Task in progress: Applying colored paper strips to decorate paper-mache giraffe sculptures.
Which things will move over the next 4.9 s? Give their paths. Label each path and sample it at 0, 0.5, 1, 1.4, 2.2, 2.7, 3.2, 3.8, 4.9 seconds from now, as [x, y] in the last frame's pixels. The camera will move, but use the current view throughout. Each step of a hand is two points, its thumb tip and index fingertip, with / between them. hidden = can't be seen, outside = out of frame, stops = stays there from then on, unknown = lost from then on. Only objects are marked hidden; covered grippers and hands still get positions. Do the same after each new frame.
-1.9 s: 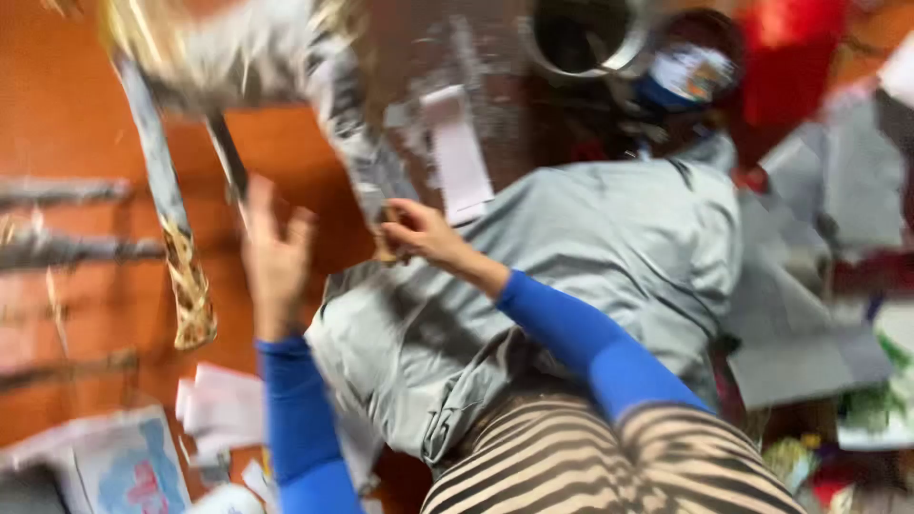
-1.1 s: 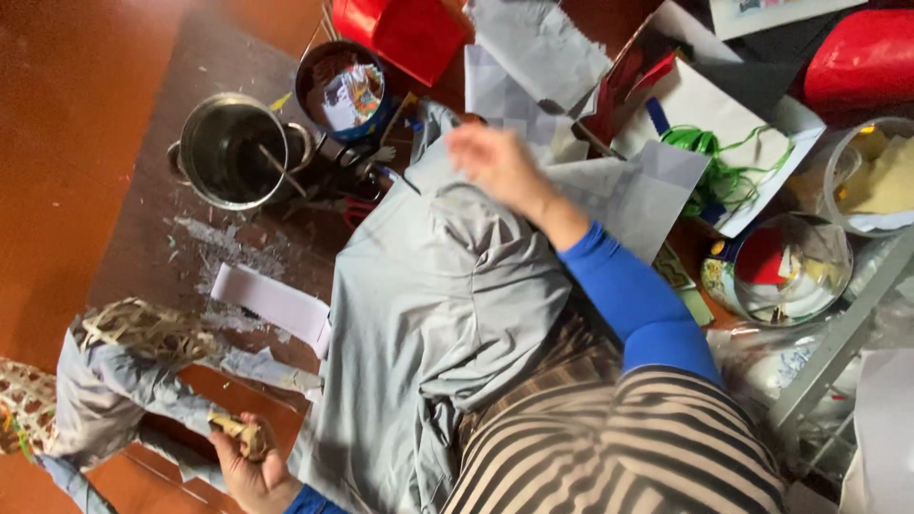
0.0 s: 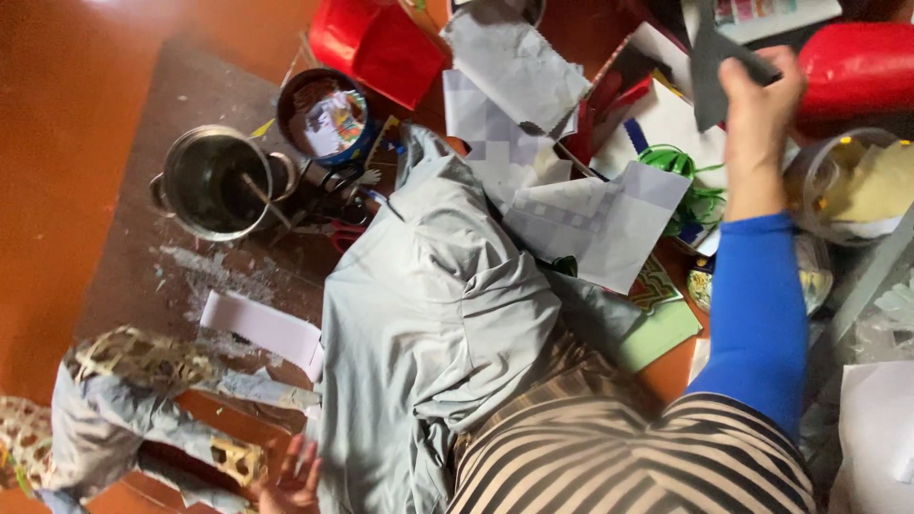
paper-mache giraffe with bamboo frame: [114, 407] [114, 407] [114, 407] [114, 407] [114, 407] [224, 359] [215, 364] [198, 380] [136, 435]
black paper piece: [718, 69] [335, 373] [321, 385] [339, 374] [259, 456] [263, 430] [286, 408] [283, 409] [280, 434]
left hand: [251, 466]/[280, 433] [344, 400]/[350, 384] [345, 407]/[360, 378] [342, 413]/[358, 382] [294, 433]/[278, 432] [264, 422]/[257, 422] [261, 394]/[248, 385] [262, 391]/[271, 378] [256, 402]/[261, 384]
right hand: [727, 65]/[744, 61] [378, 440]/[344, 441] [347, 405]/[318, 381] [375, 418]/[365, 432] [260, 414]/[261, 407] [255, 409]/[252, 400] [264, 380]/[260, 376] [283, 390]/[288, 376] [307, 318]/[300, 318]

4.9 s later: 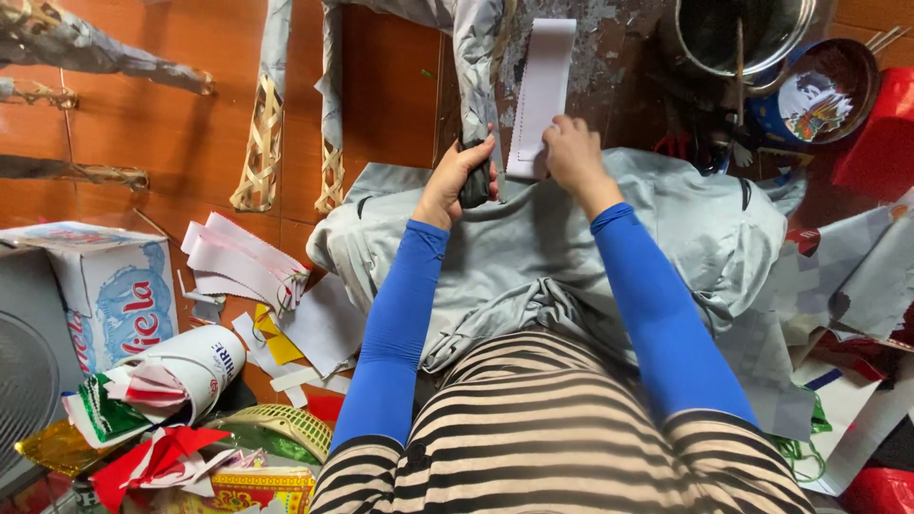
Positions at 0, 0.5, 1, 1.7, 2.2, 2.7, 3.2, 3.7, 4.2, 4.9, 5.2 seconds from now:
paper-mache giraffe with bamboo frame: [464, 29] [458, 1] [471, 57] [466, 94] [447, 31] stops
black paper piece: [476, 178] [474, 175] [472, 181] [468, 192] [474, 198] stops
red paper strip with white backing: [541, 97] [635, 91] outside [646, 329] [581, 252] [629, 190] [674, 130] [635, 201] [606, 174] [620, 152] [629, 148]
left hand: [491, 138]/[493, 129] [488, 134]/[487, 130] [485, 127]/[482, 133] [468, 142]/[474, 134] [434, 178]/[440, 173] [438, 204]/[438, 196] [441, 206]/[443, 199] [420, 203]/[448, 192] [447, 171]/[455, 175] [448, 165]/[456, 169] [452, 176]/[457, 158]
right hand: [547, 146]/[544, 138] [689, 140]/[698, 128] [817, 415]/[814, 393] [564, 288]/[573, 243] [591, 229]/[591, 213] unknown

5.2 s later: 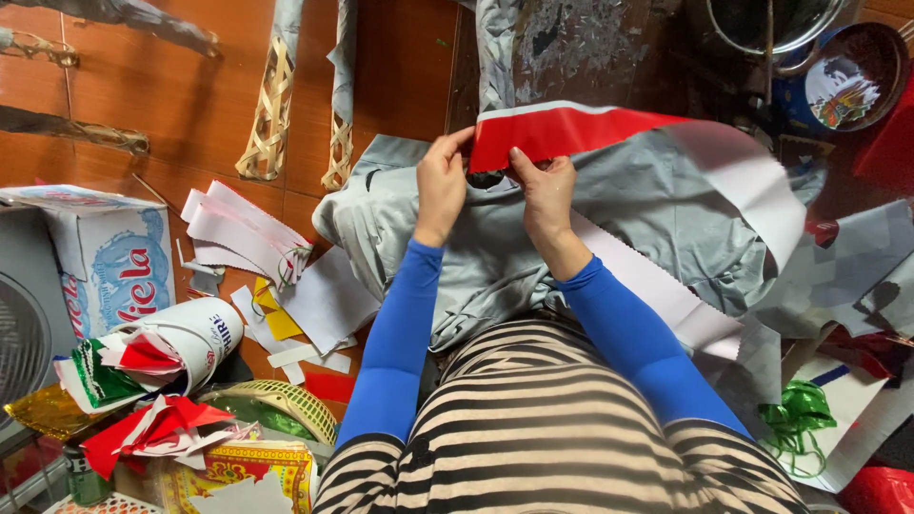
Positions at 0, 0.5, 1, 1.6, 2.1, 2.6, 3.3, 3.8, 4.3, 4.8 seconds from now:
paper-mache giraffe with bamboo frame: [496, 36] [492, 33] outside outside outside outside outside outside outside outside
black paper piece: [486, 180] hidden hidden [490, 192] [484, 197] hidden hidden [481, 194] [474, 198] hidden
red paper strip with white backing: [650, 126] [632, 139] [635, 135] [524, 85] [523, 96] [539, 40] [575, 108] [555, 101] [440, 112] [578, 102]
left hand: [462, 152]/[467, 133] [508, 157]/[497, 133] [501, 153]/[475, 113] [446, 137]/[390, 102] [443, 153]/[462, 148] [537, 81]/[540, 39] [498, 137]/[476, 117] [495, 139]/[469, 104] [410, 88]/[325, 55] [520, 98]/[499, 41]
right hand: [514, 149]/[513, 142] [513, 149]/[510, 148] [495, 123]/[483, 133] [498, 100]/[471, 107] [491, 103]/[462, 98] [494, 128]/[510, 83] [507, 129]/[502, 129] [471, 94]/[461, 112] [474, 93]/[464, 96] [522, 101]/[510, 96]

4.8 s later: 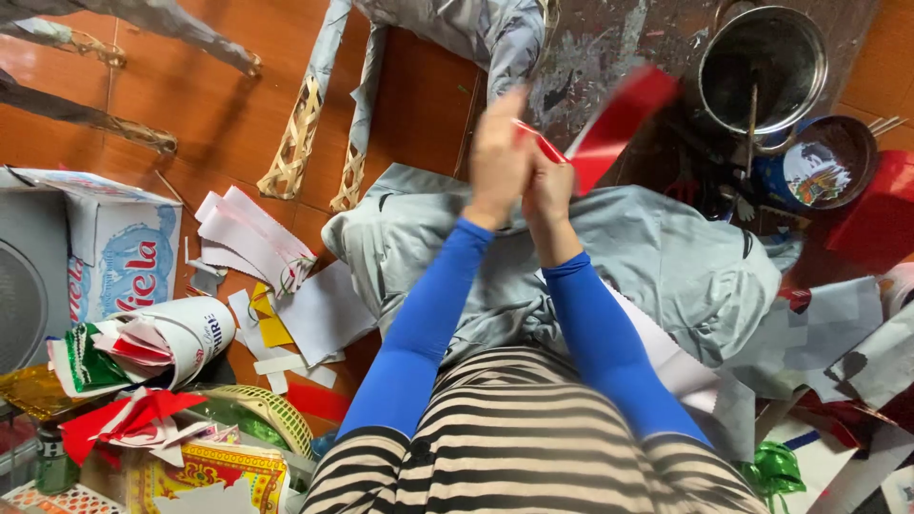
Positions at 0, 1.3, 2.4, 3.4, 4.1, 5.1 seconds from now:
paper-mache giraffe with bamboo frame: [464, 26] [462, 30] [485, 19] [451, 11] [479, 15] [477, 15]
red paper strip with white backing: [593, 150] [499, 164] [555, 148] [518, 172] [548, 113] [530, 130]
left hand: [542, 140]/[529, 89] [519, 162]/[466, 116] [541, 157]/[513, 126] [515, 57]/outside [543, 104]/[547, 107] [545, 128]/[537, 124]
right hand: [541, 143]/[530, 138] [499, 121]/[495, 135] [567, 159]/[556, 182] [515, 126]/[539, 105] [536, 171]/[542, 159] [565, 136]/[541, 140]

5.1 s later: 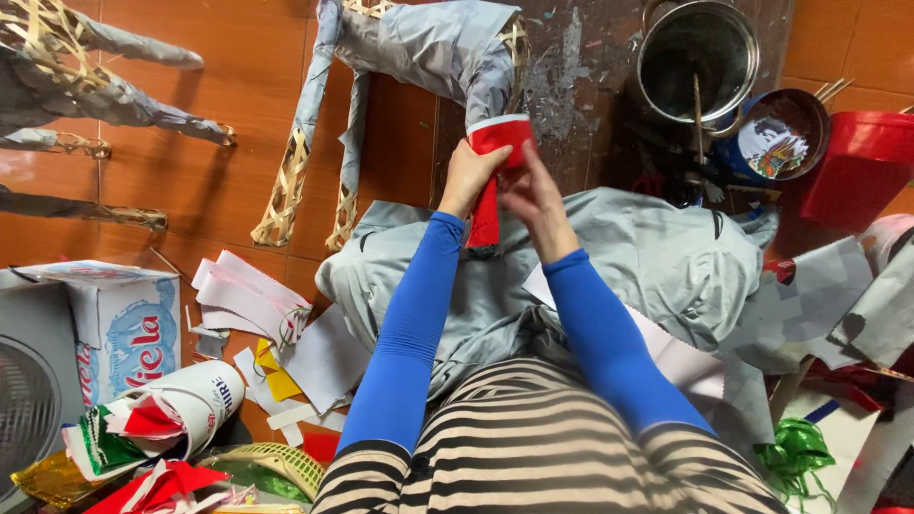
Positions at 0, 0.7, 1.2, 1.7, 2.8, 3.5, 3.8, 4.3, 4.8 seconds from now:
black paper piece: [483, 251] [483, 251] [498, 243] [502, 255] stops
red paper strip with white backing: [496, 150] [500, 158] [498, 168] [495, 182] [502, 179] stops
wooden glue stick: [698, 120] [698, 120] [698, 120] [698, 120] [626, 130] [493, 152] [508, 168] [712, 102] [712, 102]
left hand: [507, 146]/[501, 143] [513, 160]/[507, 159] [519, 199]/[518, 196] [460, 111]/[457, 98] [455, 113]/[470, 95] [440, 114]/[465, 96] [448, 117]/[465, 95] [437, 103]/[490, 92] [441, 104]/[496, 96]
right hand: [529, 149]/[509, 157] [534, 138]/[534, 130] [479, 113]/[489, 127] [481, 119]/[481, 128] [620, 176]/[612, 166] [541, 192]/[531, 173] [558, 213]/[547, 189] [623, 117]/[629, 98] [498, 110]/[513, 114]

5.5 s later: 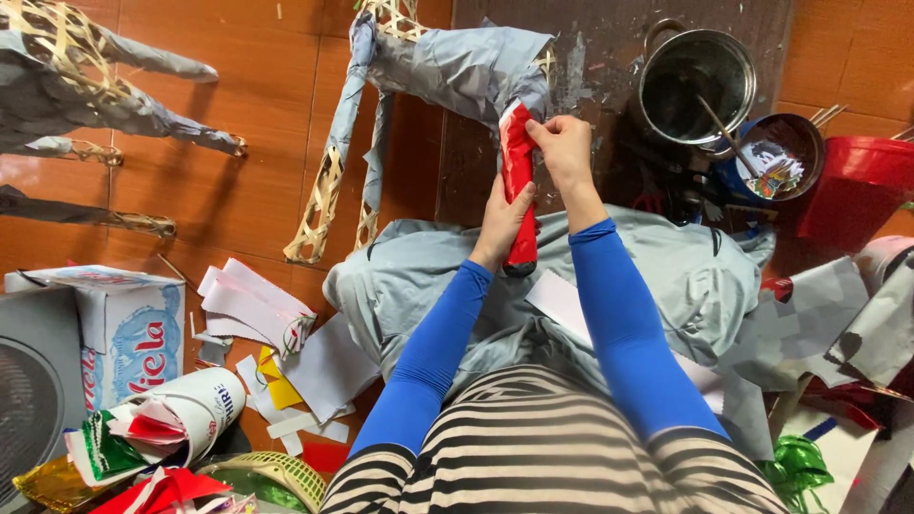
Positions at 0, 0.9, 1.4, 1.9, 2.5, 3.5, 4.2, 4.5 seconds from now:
paper-mache giraffe with bamboo frame: [450, 79] [447, 76] [449, 75] [451, 73] [452, 73] [464, 68] [472, 62] [483, 50]
black paper piece: [520, 268] [520, 268] [520, 268] [512, 267] [515, 265] [513, 261] [527, 257] [548, 244]
red paper strip with white backing: [517, 168] [507, 172] [515, 168] [511, 170] [510, 170] [517, 171] [531, 163] [547, 144]
left hand: [532, 184]/[521, 168] [523, 183]/[497, 155] [523, 183]/[507, 161] [516, 218]/[512, 198] [522, 223]/[517, 204] [325, 249]/[339, 232] [289, 214]/[273, 193] [300, 202]/[288, 181]
right hand: [528, 122]/[535, 135] [496, 103]/[535, 50] [597, 81]/[627, 56] [595, 119]/[602, 106] [525, 123]/[525, 133] [543, 139]/[506, 131] [513, 235]/[517, 198] [529, 218]/[536, 170]

